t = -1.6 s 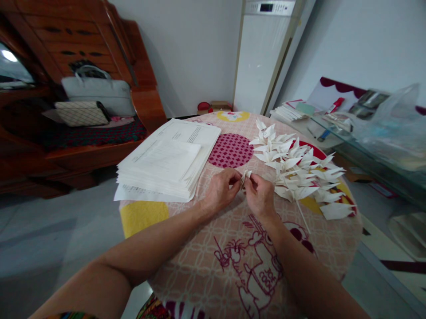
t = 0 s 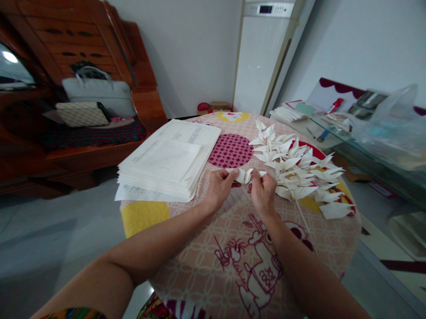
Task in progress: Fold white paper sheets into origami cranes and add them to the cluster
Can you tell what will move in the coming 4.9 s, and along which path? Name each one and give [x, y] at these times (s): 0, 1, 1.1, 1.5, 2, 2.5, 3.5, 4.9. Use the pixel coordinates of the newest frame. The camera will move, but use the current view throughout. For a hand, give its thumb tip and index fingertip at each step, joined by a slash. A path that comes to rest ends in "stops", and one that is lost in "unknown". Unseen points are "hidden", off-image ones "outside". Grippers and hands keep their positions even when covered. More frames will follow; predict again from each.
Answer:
white origami paper crane: [244, 176] [245, 175] [245, 175] [245, 174] [244, 175] [245, 177] [244, 179] [241, 165]
left hand: [241, 168]/[241, 178] [238, 167]/[237, 176] [237, 167]/[237, 176] [235, 167]/[237, 174] [235, 169]/[238, 177] [236, 170]/[238, 179] [243, 170]/[240, 186] [238, 156]/[231, 169]
right hand: [254, 169]/[252, 184] [256, 167]/[252, 181] [256, 167]/[253, 181] [257, 167]/[254, 179] [254, 169]/[253, 184] [254, 168]/[254, 184] [248, 171]/[246, 187] [247, 156]/[250, 172]

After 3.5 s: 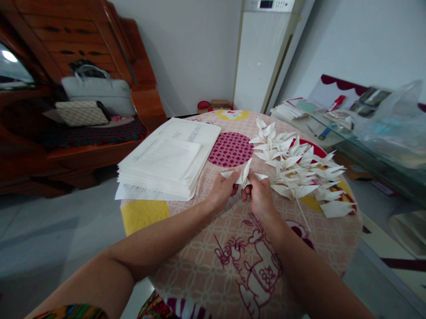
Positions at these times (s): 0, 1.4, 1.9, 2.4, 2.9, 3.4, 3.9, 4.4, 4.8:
white origami paper crane: [244, 177] [241, 164] stops
left hand: [243, 169]/[240, 185] [238, 155]/[231, 167] stops
right hand: [248, 170]/[246, 185] [248, 154]/[250, 170] [248, 159]/[251, 170] stops

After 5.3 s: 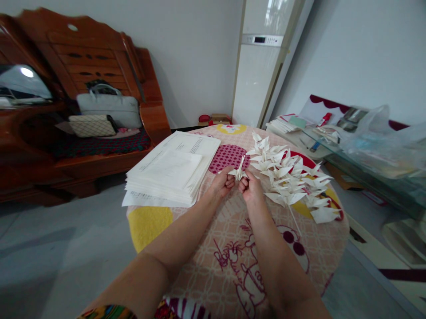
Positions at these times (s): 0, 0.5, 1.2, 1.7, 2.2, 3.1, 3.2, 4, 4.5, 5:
left hand: [235, 167]/[229, 175] [235, 168]/[230, 175] [237, 162]/[230, 173] [238, 163]/[232, 173] [235, 164]/[228, 173] [234, 164]/[227, 175] [234, 164]/[227, 175] [229, 158]/[225, 176] [226, 161]/[223, 176] [225, 161]/[224, 174]

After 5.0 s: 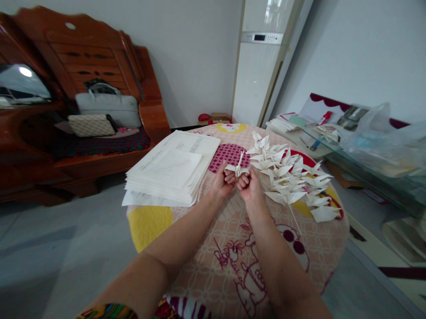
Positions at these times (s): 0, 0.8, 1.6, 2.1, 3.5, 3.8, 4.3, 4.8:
left hand: [225, 160]/[224, 174] [225, 162]/[224, 173] [228, 164]/[228, 170] [231, 167]/[233, 170] [233, 176]/[239, 177] stops
right hand: [250, 165]/[248, 177] [251, 168]/[251, 178] [246, 178]/[239, 170] [248, 176]/[242, 175] [246, 176]/[240, 176] [244, 175]/[239, 176] stops

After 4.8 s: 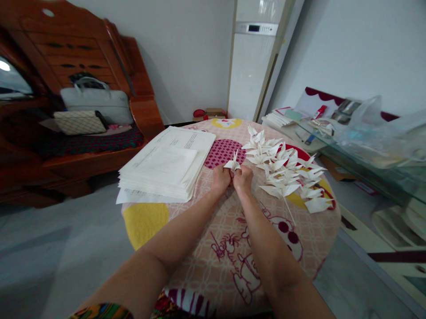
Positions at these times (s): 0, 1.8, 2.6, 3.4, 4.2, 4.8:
white origami paper crane: [233, 164] [234, 172] [238, 176] [236, 169] stops
left hand: [228, 170]/[232, 173] [232, 177]/[234, 172] [232, 177]/[234, 168] [235, 174]/[233, 158] [238, 177]/[239, 157] [239, 177]/[239, 164]
right hand: [238, 170]/[232, 172] [242, 174]/[238, 170] [250, 172]/[244, 161] [240, 165]/[239, 169] [241, 165]/[241, 170] [241, 163]/[241, 157]

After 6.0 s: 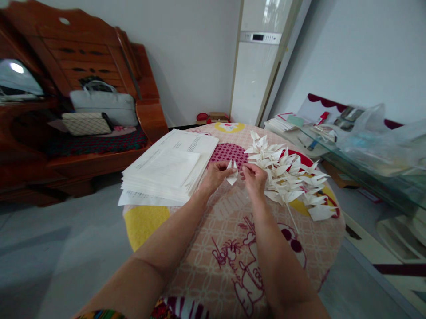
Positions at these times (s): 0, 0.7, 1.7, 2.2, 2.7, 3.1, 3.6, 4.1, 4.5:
white origami paper crane: [232, 174] [235, 178] [235, 180] [235, 177] [235, 180] stops
right hand: [242, 167]/[239, 166] [238, 169]/[239, 169] [237, 171]/[240, 174] [239, 171]/[241, 171] [238, 171]/[241, 172] [239, 169]/[242, 173] [242, 167]/[244, 174] stops

